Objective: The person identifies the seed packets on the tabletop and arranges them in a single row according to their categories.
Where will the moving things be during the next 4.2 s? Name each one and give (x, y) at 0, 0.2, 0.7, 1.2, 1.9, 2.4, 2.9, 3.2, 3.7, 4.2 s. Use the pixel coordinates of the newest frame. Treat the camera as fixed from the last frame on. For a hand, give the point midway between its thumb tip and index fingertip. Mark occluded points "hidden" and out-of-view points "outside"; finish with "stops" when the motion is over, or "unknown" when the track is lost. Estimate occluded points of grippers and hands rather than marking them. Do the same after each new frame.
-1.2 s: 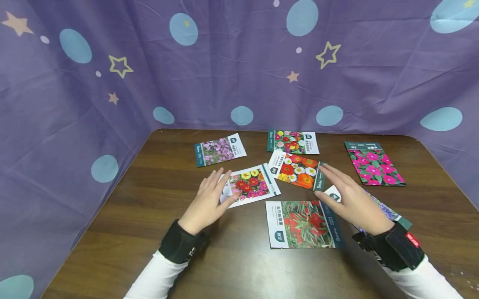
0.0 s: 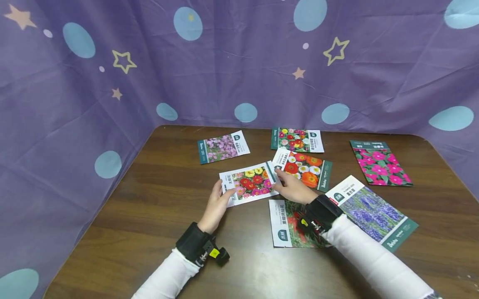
white seed packet with multicolored portulaca flowers: (250, 184) (250, 184) (256, 177) (267, 179) (274, 189) (276, 206) (274, 206) (280, 191) (277, 192) (241, 181)
left hand: (232, 184) (232, 184) (230, 178) (240, 171) (255, 166) (277, 172) (269, 161) (258, 164) (261, 185) (227, 175)
right hand: (279, 178) (279, 178) (291, 169) (304, 176) (314, 173) (294, 201) (293, 203) (299, 191) (295, 191) (263, 176)

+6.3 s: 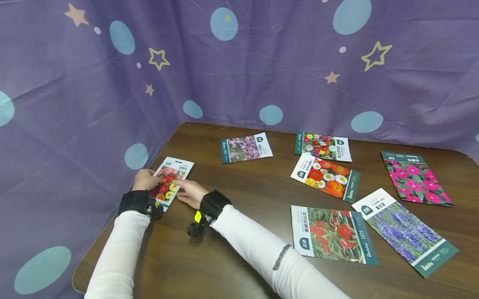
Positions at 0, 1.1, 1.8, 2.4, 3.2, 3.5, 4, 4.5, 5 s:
seed packet with lilac-pink cosmos flowers: (246, 148) (246, 148) (244, 148) (245, 147) (256, 150) (268, 158) (286, 193) (283, 166) (296, 170)
left hand: (161, 179) (164, 170) (223, 147) (232, 147) (234, 147) (248, 159) (262, 193) (265, 178) (280, 184)
right hand: (176, 182) (183, 190) (261, 148) (269, 146) (283, 148) (300, 155) (320, 190) (324, 175) (312, 178)

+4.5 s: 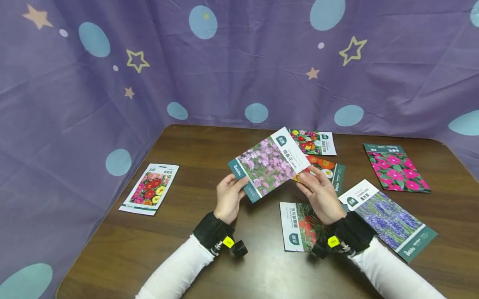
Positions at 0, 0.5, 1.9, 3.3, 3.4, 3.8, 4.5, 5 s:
seed packet with lilac-pink cosmos flowers: (269, 164) (282, 168) (264, 189) (187, 193) stops
left hand: (252, 177) (268, 182) (252, 185) (177, 189) (176, 188) (179, 191) (181, 196) (196, 181)
right hand: (309, 171) (298, 174) (285, 188) (211, 193) (210, 192) (208, 195) (207, 196) (209, 188)

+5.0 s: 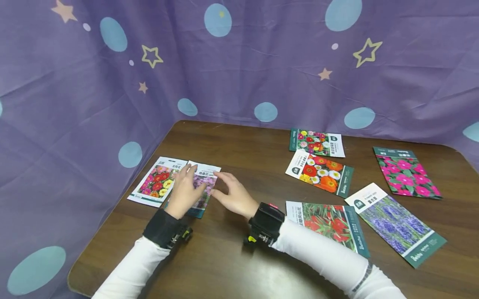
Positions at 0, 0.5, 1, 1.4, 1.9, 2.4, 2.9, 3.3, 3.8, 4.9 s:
seed packet with red balsam flowers and green leaves: (326, 227) (326, 227) (326, 227) (326, 227) (323, 223) (310, 198) (300, 198) (298, 201) (292, 217) (284, 188)
left hand: (205, 176) (266, 194) (299, 221) (301, 222) (292, 210) (275, 181) (268, 182) (283, 176) (285, 185) (265, 182)
right hand: (217, 183) (296, 186) (363, 217) (360, 224) (363, 219) (351, 198) (338, 198) (323, 191) (308, 211) (305, 186)

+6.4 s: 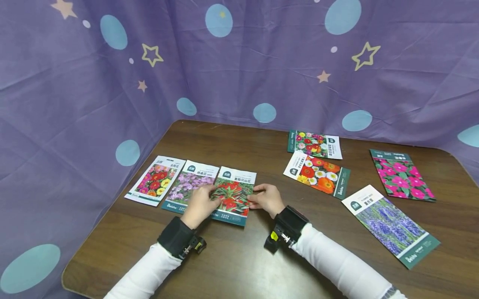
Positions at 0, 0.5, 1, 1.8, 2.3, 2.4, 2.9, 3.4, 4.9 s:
seed packet with red balsam flowers and green leaves: (231, 195) (233, 196) (233, 197) (240, 200) stops
seed packet with orange and white poppies: (317, 174) (317, 174) (317, 174) (317, 174) (317, 174) (321, 175) (321, 176) (318, 168) (303, 209)
left hand: (223, 194) (224, 199) (225, 200) (276, 158) (298, 160) (300, 161) (307, 166) (294, 154) (289, 178)
right hand: (254, 195) (254, 196) (254, 197) (295, 168) (349, 167) (351, 169) (348, 174) (358, 168) (314, 199)

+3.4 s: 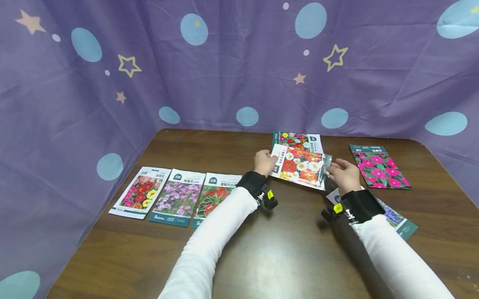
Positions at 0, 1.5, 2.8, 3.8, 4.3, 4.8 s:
seed packet with orange and white poppies: (300, 166) (284, 206) (274, 202) (261, 205) stops
left hand: (278, 155) (272, 177) (262, 198) (250, 203) stops
right hand: (338, 163) (297, 196) (292, 199) (281, 198) stops

